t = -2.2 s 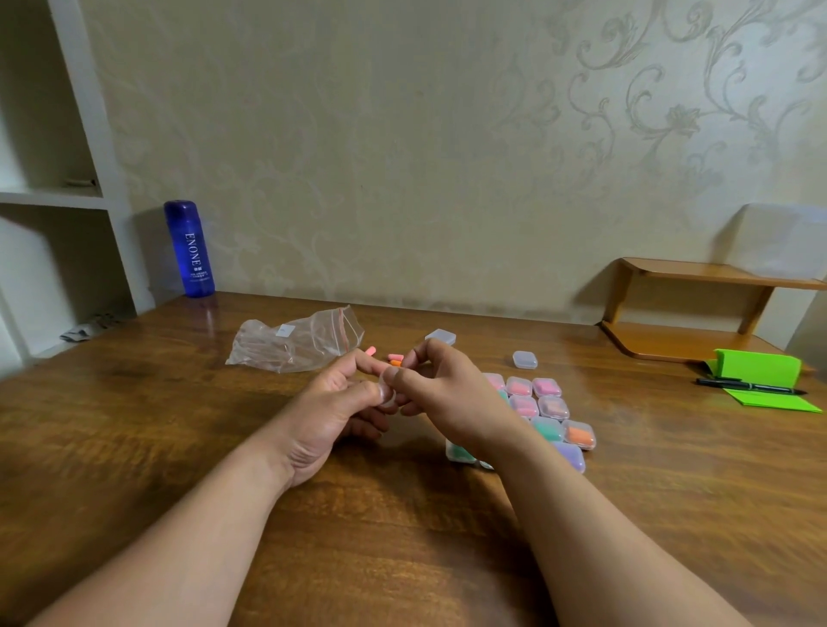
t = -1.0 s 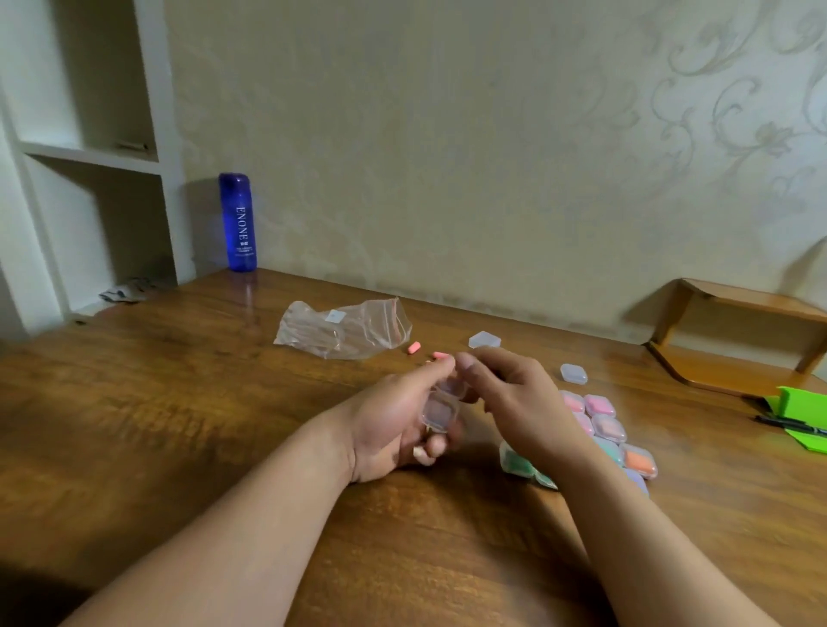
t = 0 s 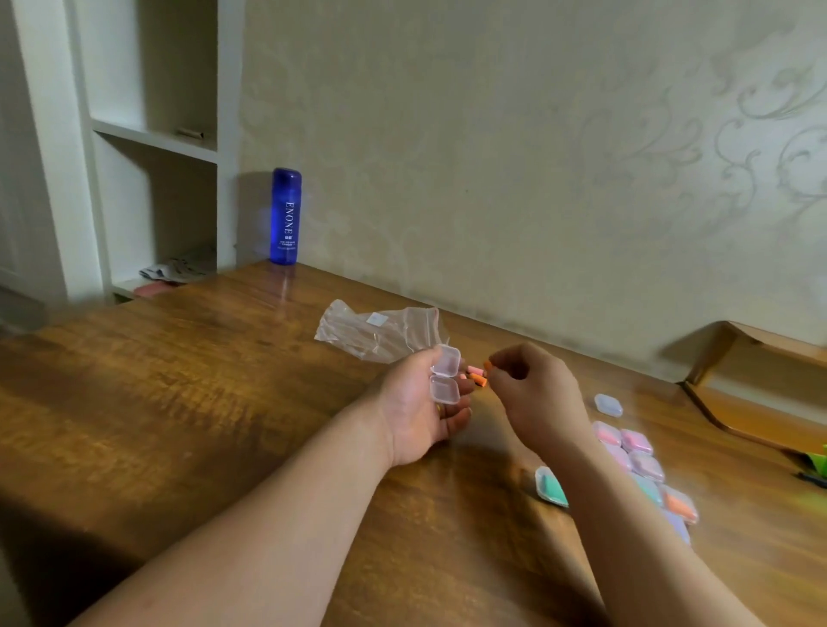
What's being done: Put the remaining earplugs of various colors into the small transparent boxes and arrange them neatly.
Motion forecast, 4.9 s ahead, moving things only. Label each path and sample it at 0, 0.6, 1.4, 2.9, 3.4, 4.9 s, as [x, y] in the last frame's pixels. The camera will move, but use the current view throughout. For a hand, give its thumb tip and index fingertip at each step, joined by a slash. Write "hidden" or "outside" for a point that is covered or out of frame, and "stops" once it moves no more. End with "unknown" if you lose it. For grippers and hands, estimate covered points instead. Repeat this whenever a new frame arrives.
small clear square box: [446, 376] [440, 375] [439, 376] [454, 390] [449, 395] hidden
orange foam earplug: [488, 366] [437, 398] [437, 393] [450, 407] hidden hidden
orange foam earplug: [479, 380] [477, 379] [473, 377] [450, 397] hidden hidden
left hand: [445, 351]/[468, 367] [452, 360]/[476, 373] [443, 354]/[467, 366] [450, 356]/[485, 378] [448, 357]/[474, 386] [480, 378]/[482, 381]
right hand: [497, 369]/[493, 358] [446, 393]/[433, 384] [487, 380]/[490, 376] [487, 369]/[479, 369] [446, 405]/[460, 387] [526, 398]/[526, 385]

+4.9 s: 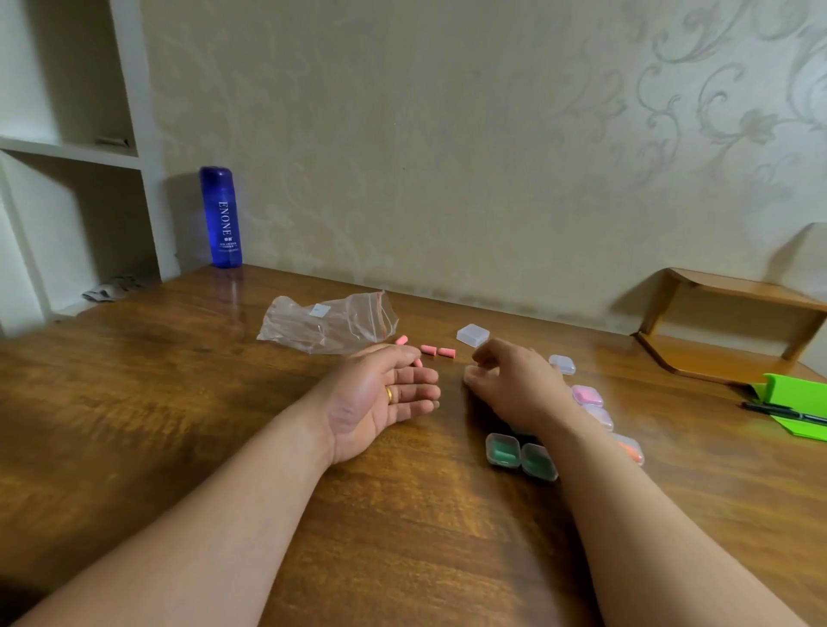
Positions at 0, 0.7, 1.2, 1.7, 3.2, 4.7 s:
small clear square box: [562, 365] hidden hidden [441, 354] [432, 370] [423, 369]
left hand: [418, 355]/[425, 357] [414, 344]/[420, 339] [417, 348]/[423, 341] [451, 358]/[444, 327] [434, 375]/[439, 356] [422, 378]/[438, 362]
right hand: [474, 367]/[475, 355] [537, 346]/[531, 328] [542, 366]/[537, 358] [442, 335]/[443, 336] [437, 352]/[436, 360] [428, 364]/[436, 366]

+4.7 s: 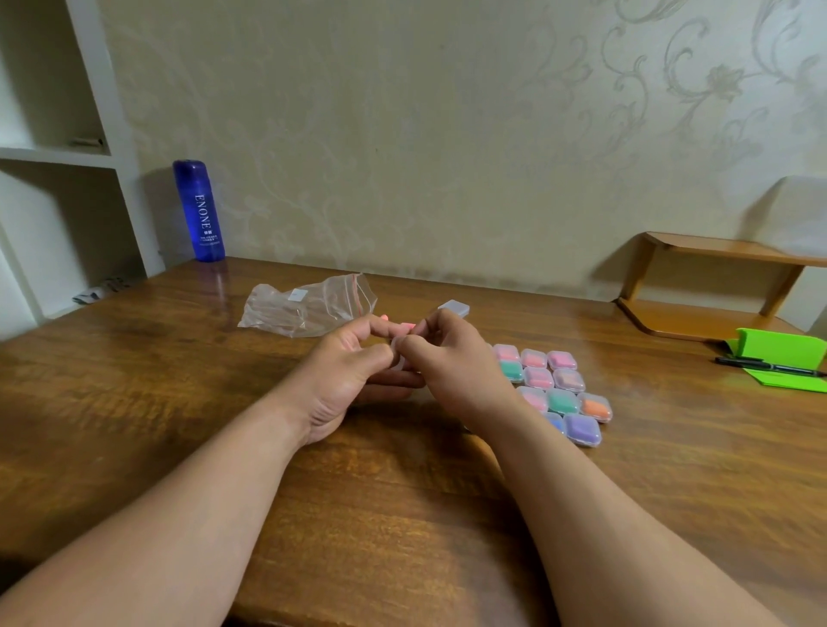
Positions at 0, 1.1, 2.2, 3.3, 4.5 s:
small clear square box: [399, 346] [400, 353] [341, 339] [348, 341] [357, 340]
pink foam earplug: [384, 318] [384, 318] [384, 318] [384, 318] [404, 306]
left hand: [399, 355]/[414, 339] [408, 375]/[432, 360] [331, 315]/[372, 328] [339, 313]/[381, 330] [357, 324]/[387, 331]
right hand: [403, 341]/[412, 343] [418, 335]/[414, 341] [400, 310]/[404, 304] [426, 313]/[413, 310] [401, 304]/[413, 301]

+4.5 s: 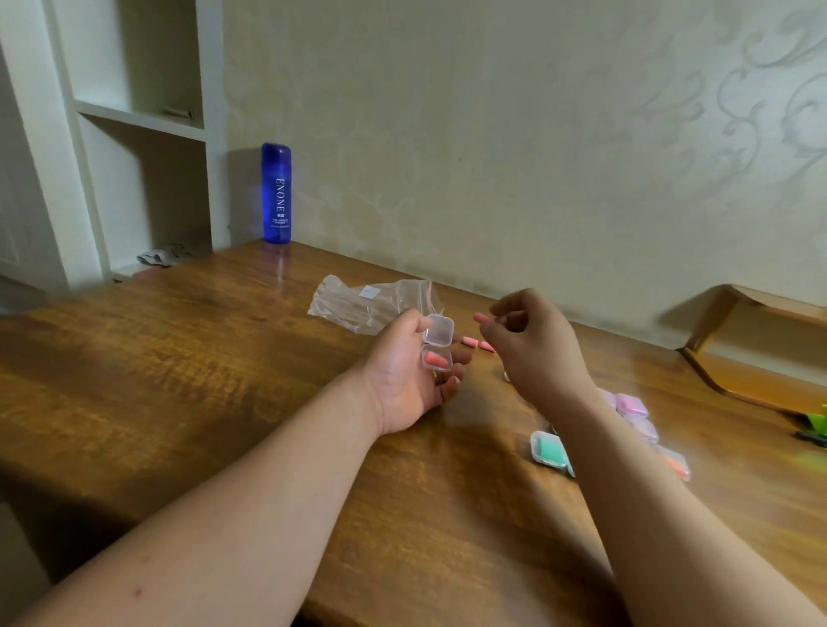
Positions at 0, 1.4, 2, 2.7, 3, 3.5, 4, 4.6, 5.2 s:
small clear square box: [437, 345] [447, 354] [459, 356] [522, 383] [518, 392] stops
clear rectangular hinged box: [524, 332] [524, 332] [524, 332] [524, 332] [524, 332] [524, 332] [515, 314] [503, 344] [517, 342]
left hand: [434, 328]/[459, 340] [451, 329]/[478, 344] [461, 345]/[483, 348] [457, 326]/[467, 334] [450, 329]/[459, 334] [441, 307]/[445, 333] [448, 331]/[445, 301] [484, 340]/[488, 334] [503, 356]/[488, 340]
right hand: [481, 315]/[493, 314] [445, 368]/[460, 347] [456, 366]/[454, 330] [505, 381]/[500, 367] [504, 376]/[506, 358] [537, 328]/[532, 309] [503, 325]/[498, 309] [469, 367]/[485, 321] [508, 338]/[494, 330]

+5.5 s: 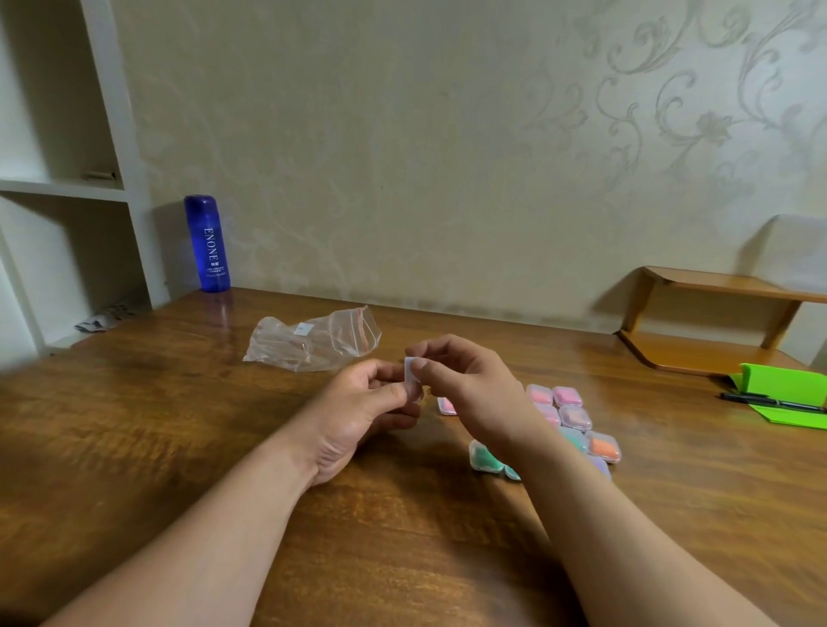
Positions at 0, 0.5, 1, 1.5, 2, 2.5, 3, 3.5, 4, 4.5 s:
clear rectangular hinged box: [413, 376] [408, 379] [423, 380] [376, 371] [367, 368] [367, 369] [369, 368] [362, 365] [358, 362] [373, 367]
pink foam earplug: [429, 363] [429, 363] [429, 363] [429, 363] [429, 363] [424, 330] [367, 380] [360, 383] [354, 381] [367, 385]
pink foam earplug: [410, 361] [410, 361] [410, 361] [410, 361] [410, 361] [410, 361] [410, 361] [410, 361] [409, 360] [367, 359]
left hand: [419, 381]/[418, 375] [415, 383]/[410, 385] [412, 389]/[429, 377] [377, 342]/[401, 369] [372, 349]/[389, 362] [348, 336]/[386, 359] [351, 339]/[396, 354] [338, 335]/[377, 359] [328, 334]/[370, 356] [345, 333]/[385, 360]
right hand: [419, 362]/[412, 356] [414, 364]/[402, 359] [452, 353]/[433, 347] [455, 313]/[440, 324] [452, 354]/[447, 349] [426, 328]/[434, 330] [373, 373]/[375, 373] [451, 351]/[445, 352] [411, 356]/[421, 356] [381, 358]/[381, 359]

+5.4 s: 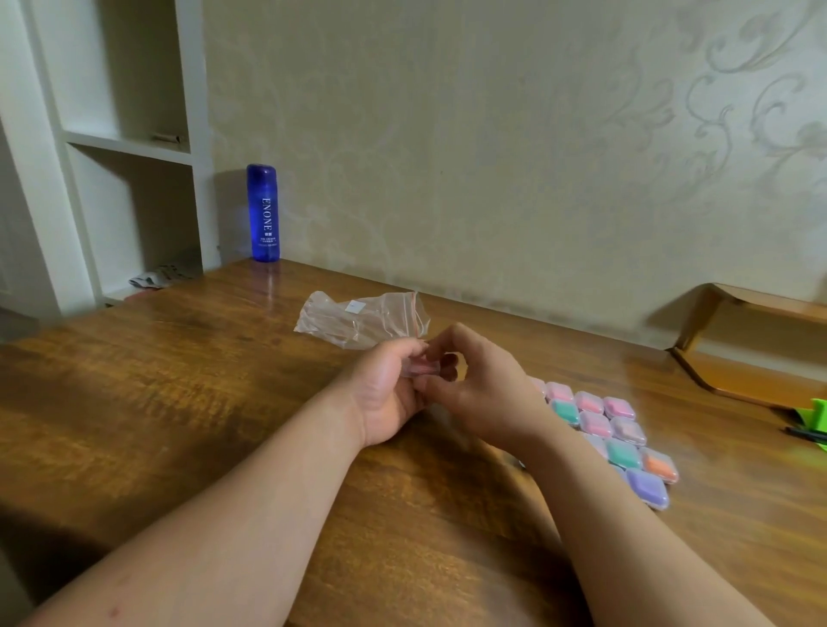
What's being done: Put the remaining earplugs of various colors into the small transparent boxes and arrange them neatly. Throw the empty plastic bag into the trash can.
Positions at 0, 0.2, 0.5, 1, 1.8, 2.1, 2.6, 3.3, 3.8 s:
clear rectangular hinged box: [424, 366] [436, 363] [439, 366] [447, 359] [486, 419] [496, 436] [496, 436] hidden hidden
empty clear plastic bag: [362, 319] [362, 319] [362, 319] [362, 319] [362, 319] [362, 319] [377, 328] outside outside
left hand: [427, 347]/[451, 352] [437, 356]/[455, 346] [443, 356]/[461, 349] [441, 341]/[455, 363] [422, 319]/[431, 331] [404, 319]/[414, 321] [346, 340]/[353, 333] outside unknown
right hand: [421, 377]/[430, 355] [428, 381]/[444, 341] [427, 383]/[439, 340] [451, 351]/[447, 353] [492, 424]/[489, 407] [475, 394]/[485, 381] [415, 339]/[430, 340] outside outside

